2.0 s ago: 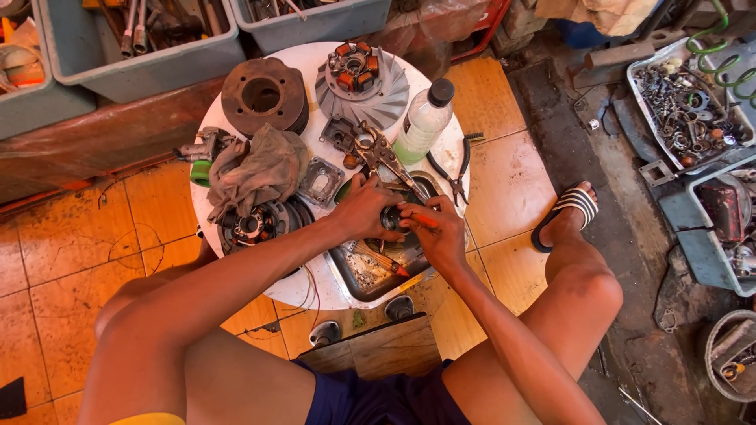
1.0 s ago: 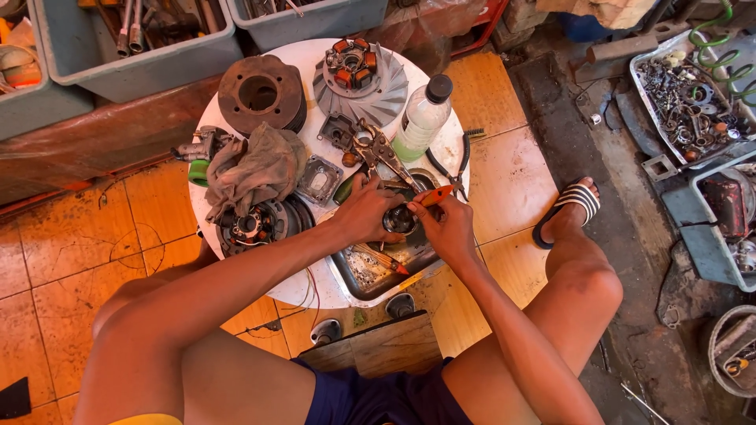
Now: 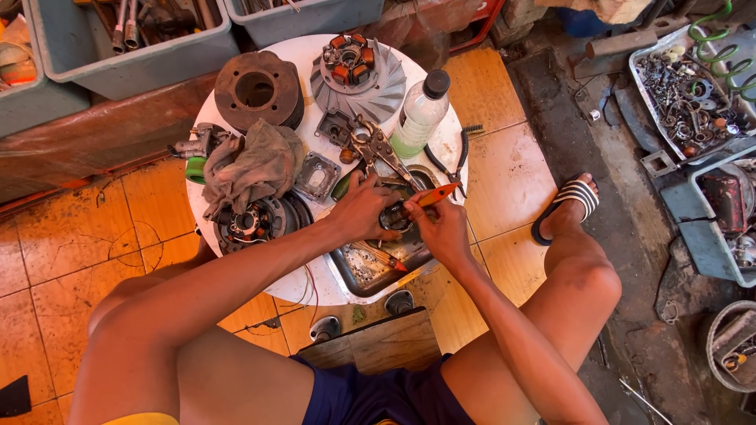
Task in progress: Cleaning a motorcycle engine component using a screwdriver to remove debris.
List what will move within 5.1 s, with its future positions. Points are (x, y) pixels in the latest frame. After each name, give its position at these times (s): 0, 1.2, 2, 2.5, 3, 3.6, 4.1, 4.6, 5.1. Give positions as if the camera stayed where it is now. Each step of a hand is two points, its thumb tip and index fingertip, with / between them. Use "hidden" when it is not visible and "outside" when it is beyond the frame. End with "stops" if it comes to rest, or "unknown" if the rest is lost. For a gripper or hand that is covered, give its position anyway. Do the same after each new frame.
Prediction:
orange-handled cleaning brush: (429, 197) (421, 201) (423, 199) (417, 200) (410, 208) (418, 210) (407, 212) (414, 203) (425, 198)
right hand: (410, 204)/(413, 202) (406, 204)/(410, 205) (404, 203)/(409, 200) (402, 206)/(406, 203) (396, 221)/(403, 214) (406, 206)/(410, 206) (398, 213)/(397, 211) (403, 209)/(406, 207) (409, 203)/(411, 202)

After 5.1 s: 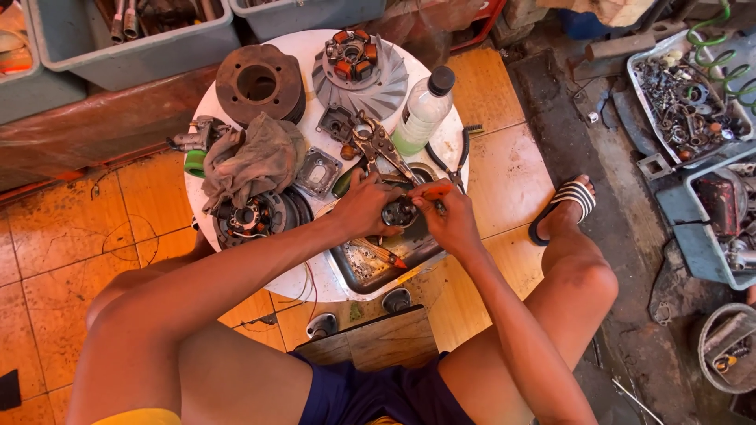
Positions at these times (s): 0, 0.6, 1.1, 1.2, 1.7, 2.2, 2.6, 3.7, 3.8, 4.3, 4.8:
orange-handled cleaning brush: (428, 194) (428, 203) (414, 242) (416, 239) (411, 232) (412, 216) (467, 196) (455, 221) (454, 222) (450, 223) (455, 230)
left hand: (402, 231)/(398, 200) (401, 232)/(402, 193) (406, 227)/(401, 190) (402, 231)/(402, 193) (398, 230)/(403, 192) (402, 230)/(403, 192) (404, 221)/(411, 193) (403, 207)/(393, 215) (405, 207)/(393, 216) (405, 218)/(409, 227) (394, 213)/(405, 221)
right hand: (412, 198)/(414, 198) (406, 206)/(409, 204) (406, 235)/(399, 229) (401, 233)/(396, 227) (405, 227)/(393, 224) (400, 213)/(403, 208) (456, 191)/(453, 193) (438, 219)/(436, 218) (435, 222)/(434, 217) (432, 218)/(428, 214) (437, 222)/(433, 215)

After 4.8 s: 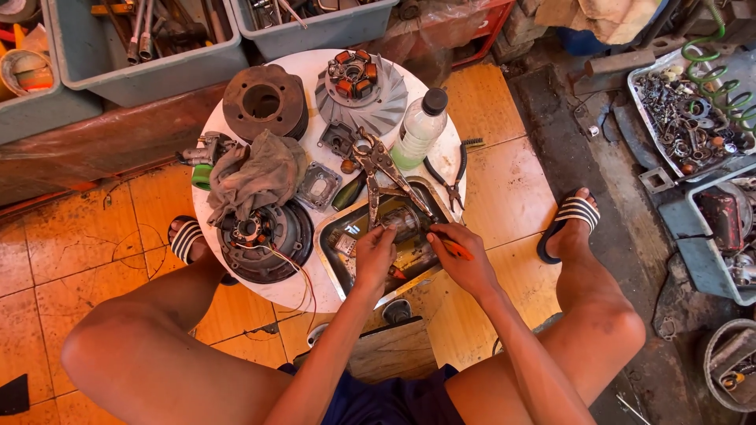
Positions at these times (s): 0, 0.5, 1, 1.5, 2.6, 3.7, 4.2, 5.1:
orange-handled cleaning brush: (449, 244) (460, 242) (449, 251) (441, 255) (439, 262) (443, 264) (438, 268) (453, 245)
right hand: (431, 237)/(428, 229) (443, 228)/(439, 225) (425, 238)/(420, 232) (416, 241)/(409, 239) (418, 243)/(411, 235) (425, 245)/(418, 239) (419, 252)/(413, 249) (436, 230)/(428, 231)

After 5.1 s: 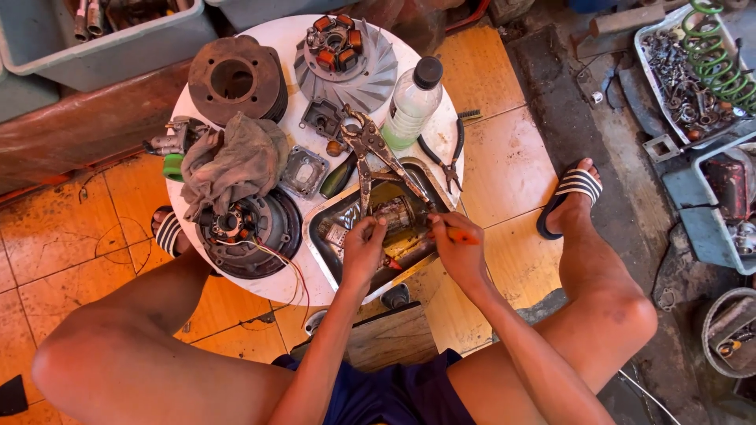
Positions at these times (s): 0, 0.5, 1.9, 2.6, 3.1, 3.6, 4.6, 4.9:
orange-handled cleaning brush: (452, 233) (448, 240) (442, 229) (450, 237) (461, 219) (448, 227) (444, 238) (445, 238)
left hand: (379, 220)/(386, 226) (384, 225)/(392, 234) (386, 231)/(386, 224) (390, 234)/(390, 239) (397, 231)/(385, 222) (395, 222)/(394, 225) (401, 239)/(403, 242) (401, 239)/(403, 243)
right hand: (434, 217)/(425, 218) (423, 220)/(413, 221) (429, 216)/(424, 216) (429, 216)/(418, 218) (442, 207)/(433, 213) (431, 217)/(426, 219) (422, 217)/(412, 216) (420, 219)/(412, 225)

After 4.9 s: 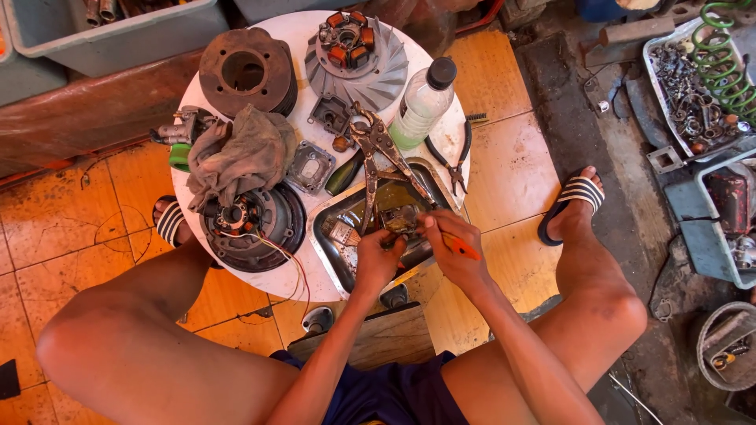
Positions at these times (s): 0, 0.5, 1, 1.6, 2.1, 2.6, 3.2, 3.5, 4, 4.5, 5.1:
orange-handled cleaning brush: (449, 240) (454, 242) (468, 224) (457, 225) (470, 232) (456, 228) (466, 216) (460, 221) (456, 224) (460, 226) (469, 216)
left hand: (403, 240)/(405, 243) (401, 231)/(405, 243) (400, 216)/(396, 222) (388, 217)/(397, 214) (386, 221)/(395, 219) (384, 221)/(394, 222) (384, 222)/(394, 222) (387, 209)/(396, 217) (391, 222)/(402, 222) (386, 222)/(395, 228) (382, 225)/(391, 232)
right hand: (425, 220)/(417, 226) (430, 219)/(421, 238) (451, 212)/(442, 227) (446, 214)/(439, 226) (455, 207)/(440, 210) (428, 208)/(413, 210) (453, 202)/(438, 208) (451, 216)/(446, 228) (448, 210)/(441, 219) (438, 207)/(422, 210) (450, 200)/(432, 203)

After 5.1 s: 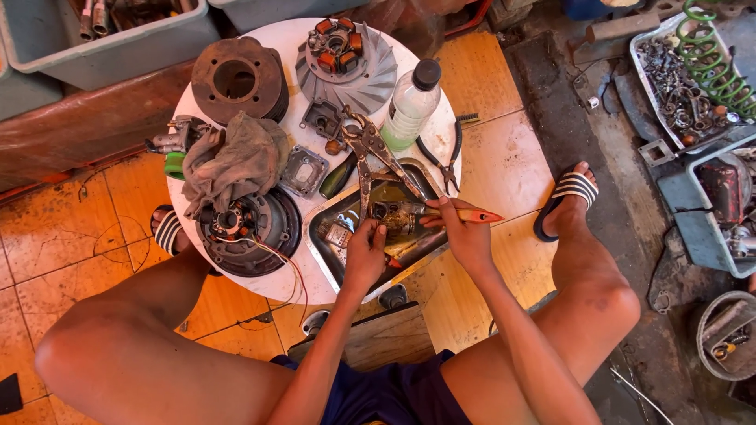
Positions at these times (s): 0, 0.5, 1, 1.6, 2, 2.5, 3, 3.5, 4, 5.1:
orange-handled cleaning brush: (461, 214) (453, 221) (449, 223) (450, 224) (457, 221) (452, 221) (456, 221) (462, 217) (463, 220) (446, 232)
left hand: (377, 226)/(386, 233) (386, 216)/(386, 221) (392, 222)/(391, 223) (400, 230)/(399, 227) (395, 237)/(395, 239) (387, 220)/(394, 246) (391, 223)/(387, 223) (391, 227)/(397, 223) (390, 219)/(394, 223) (376, 221)/(383, 225)
right hand: (442, 199)/(424, 202) (438, 211)/(431, 223) (439, 212)/(434, 222) (424, 204)/(410, 209) (438, 201)/(423, 209) (443, 213)/(440, 231) (435, 207)/(419, 213) (442, 199)/(427, 205) (445, 209)/(439, 221) (422, 217)/(406, 222)

